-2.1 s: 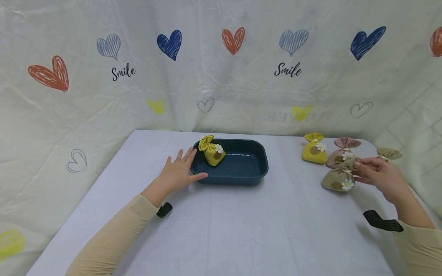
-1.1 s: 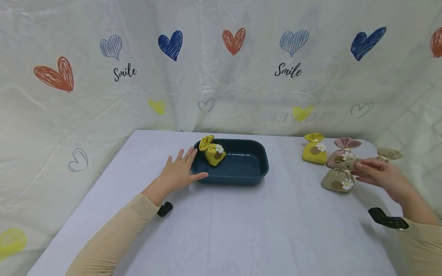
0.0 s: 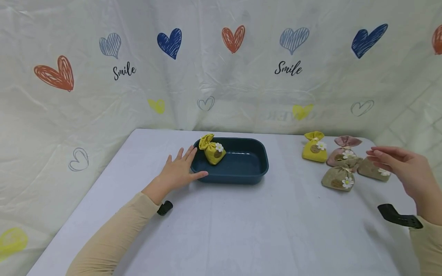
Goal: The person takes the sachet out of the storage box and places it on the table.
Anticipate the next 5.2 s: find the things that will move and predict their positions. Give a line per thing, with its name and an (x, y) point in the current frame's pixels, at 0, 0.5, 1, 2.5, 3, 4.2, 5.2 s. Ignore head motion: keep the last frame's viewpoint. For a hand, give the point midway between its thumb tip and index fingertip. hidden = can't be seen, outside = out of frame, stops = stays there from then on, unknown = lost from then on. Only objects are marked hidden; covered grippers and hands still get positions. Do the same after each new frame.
right hand: (377, 151) (361, 149) (335, 146) (259, 151) (245, 149) (225, 145) (231, 148)

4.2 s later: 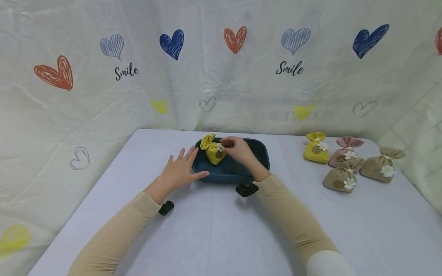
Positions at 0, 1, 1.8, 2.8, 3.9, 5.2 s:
yellow sachet with white flower: (214, 153) (215, 154) (212, 155) (210, 156) (216, 153) (238, 146)
right hand: (226, 146) (232, 148) (223, 152) (217, 153) (224, 152) (248, 145)

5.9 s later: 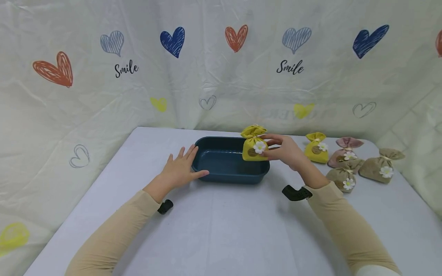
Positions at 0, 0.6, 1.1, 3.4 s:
yellow sachet with white flower: (256, 146) (275, 146) (291, 147) (374, 161)
right hand: (266, 146) (286, 144) (304, 146) (393, 160)

